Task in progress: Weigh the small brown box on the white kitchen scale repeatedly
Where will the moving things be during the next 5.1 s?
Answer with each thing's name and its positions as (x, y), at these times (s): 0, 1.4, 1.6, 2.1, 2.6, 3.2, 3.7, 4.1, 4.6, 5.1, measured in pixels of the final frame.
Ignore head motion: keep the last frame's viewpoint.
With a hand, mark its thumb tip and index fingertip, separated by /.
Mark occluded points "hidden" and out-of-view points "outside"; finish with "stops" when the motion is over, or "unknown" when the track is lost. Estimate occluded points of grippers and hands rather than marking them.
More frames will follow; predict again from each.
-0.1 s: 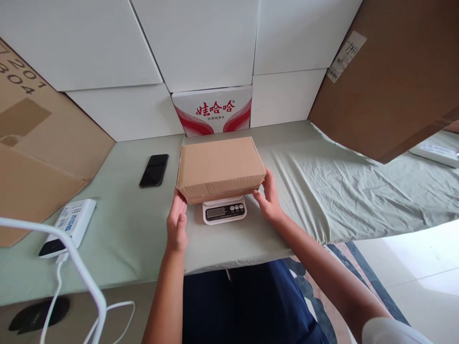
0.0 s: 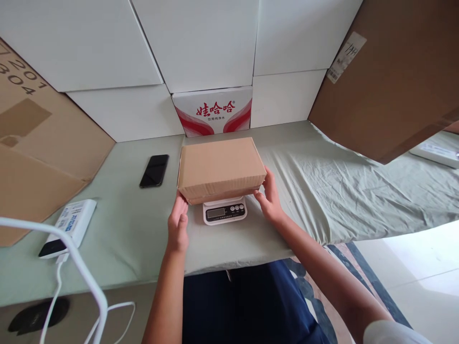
small brown cardboard box: (221, 169) (214, 145) (214, 145) (214, 142) (216, 168) (219, 170) (220, 171) (213, 137) (214, 146) (214, 147)
left hand: (185, 213)/(184, 188) (156, 160)/(163, 151) (176, 159)/(180, 151) (184, 160)/(190, 153) (177, 217)/(182, 189) (178, 217)/(179, 189) (181, 215)/(186, 190) (171, 178)/(176, 161) (184, 162)/(188, 160) (155, 162)/(158, 153)
right hand: (254, 191)/(258, 166) (267, 145)/(274, 132) (251, 149)/(257, 137) (236, 158)/(239, 139) (251, 194)/(255, 168) (257, 190)/(262, 167) (254, 189)/(255, 168) (249, 164)/(258, 133) (234, 160)/(243, 137) (276, 143)/(288, 130)

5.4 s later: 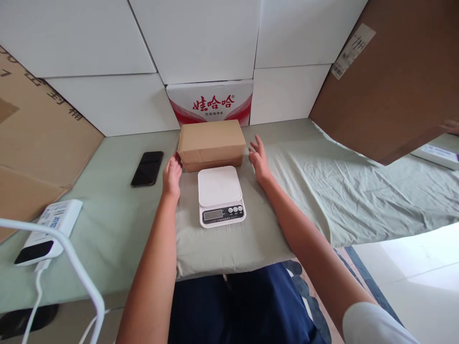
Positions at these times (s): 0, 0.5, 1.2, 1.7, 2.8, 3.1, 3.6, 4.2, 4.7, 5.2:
small brown cardboard box: (211, 144) (209, 137) (218, 172) (217, 171) (217, 171) (209, 145) (212, 154) (215, 170) (217, 169) (210, 139)
left hand: (172, 159)/(178, 151) (175, 166)/(181, 153) (176, 217)/(178, 191) (172, 216)/(169, 188) (157, 160)/(160, 147) (184, 163)/(188, 155) (174, 203)/(175, 176) (177, 214)/(179, 187) (180, 212)/(182, 185) (182, 159)/(182, 152)
right hand: (249, 150)/(254, 135) (238, 158)/(242, 133) (252, 196)/(257, 167) (261, 191)/(270, 160) (248, 148)/(254, 133) (236, 157)/(236, 138) (250, 182)/(255, 151) (251, 197)/(255, 167) (254, 189)/(254, 161) (235, 153)/(241, 131)

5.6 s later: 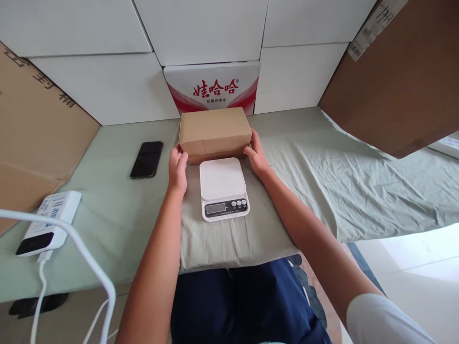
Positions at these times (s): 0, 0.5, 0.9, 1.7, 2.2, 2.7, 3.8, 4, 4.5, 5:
small brown cardboard box: (214, 135) (214, 135) (212, 127) (219, 163) (218, 160) (215, 133) (213, 124) (211, 143) (220, 162) (218, 164)
left hand: (185, 152)/(184, 142) (185, 153)/(189, 145) (170, 177)/(178, 150) (174, 209)/(182, 178) (167, 207)/(176, 174) (178, 149)/(190, 141) (171, 161)/(180, 141) (165, 195)/(176, 165) (173, 214)/(182, 180) (170, 212)/(177, 177)
right hand: (242, 145)/(246, 127) (238, 153)/(242, 127) (248, 165)/(258, 128) (255, 190)/(262, 156) (257, 184)/(265, 147) (239, 144)/(247, 121) (244, 149)/(249, 123) (252, 176)/(257, 141) (257, 189)/(261, 157) (259, 186)/(265, 154)

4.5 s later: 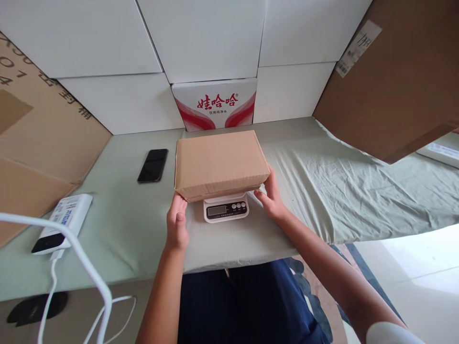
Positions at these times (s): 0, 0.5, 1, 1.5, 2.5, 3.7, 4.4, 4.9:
small brown cardboard box: (221, 165) (220, 167) (217, 123) (217, 142) (214, 139) (220, 167) (212, 132) (216, 141)
left hand: (178, 213)/(186, 183) (175, 211)/(182, 181) (166, 161)/(181, 141) (180, 156)/(190, 148) (172, 178)/(181, 155) (174, 212)/(182, 181) (171, 152)/(182, 143) (171, 153)/(178, 146)
right hand: (255, 190)/(258, 161) (256, 188)/(262, 159) (251, 152)/(267, 115) (238, 150)/(246, 129) (248, 168)/(257, 134) (260, 186)/(264, 159) (246, 147)/(252, 120) (251, 144)/(257, 128)

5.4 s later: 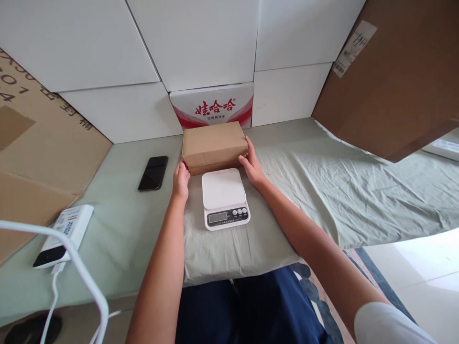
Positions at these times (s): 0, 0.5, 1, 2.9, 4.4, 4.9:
small brown cardboard box: (214, 147) (220, 157) (220, 172) (214, 146) (217, 173) (218, 173)
left hand: (181, 162)/(190, 156) (179, 200)/(186, 175) (179, 215)/(186, 190) (177, 162)/(178, 153) (182, 214)/(186, 193) (177, 215)/(176, 190)
right hand: (240, 156)/(244, 136) (255, 181)/(265, 149) (257, 193)/(262, 162) (243, 153)/(251, 132) (253, 197)/(262, 163) (256, 196)/(263, 163)

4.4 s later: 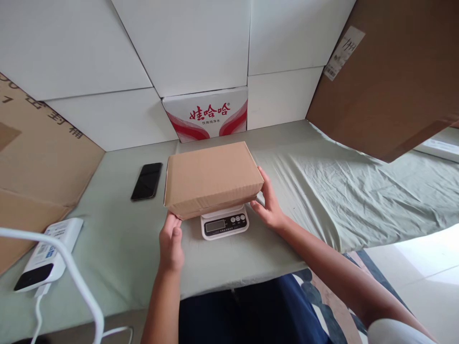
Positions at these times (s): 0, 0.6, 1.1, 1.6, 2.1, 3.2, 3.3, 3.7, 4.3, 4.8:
small brown cardboard box: (212, 180) (213, 179) (209, 139) (212, 151) (212, 151) (212, 151) (212, 151) (212, 152) (210, 146) (217, 179)
left hand: (177, 226)/(181, 201) (172, 227)/(170, 199) unknown
right hand: (250, 203)/(258, 168) (253, 203)/(259, 168) (241, 159)/(250, 128) (252, 153)/(262, 135) (257, 151)/(266, 138) (252, 154)/(256, 141) (250, 155)/(254, 140) (236, 163)/(239, 144) (237, 169)/(243, 142) (251, 207)/(258, 174)

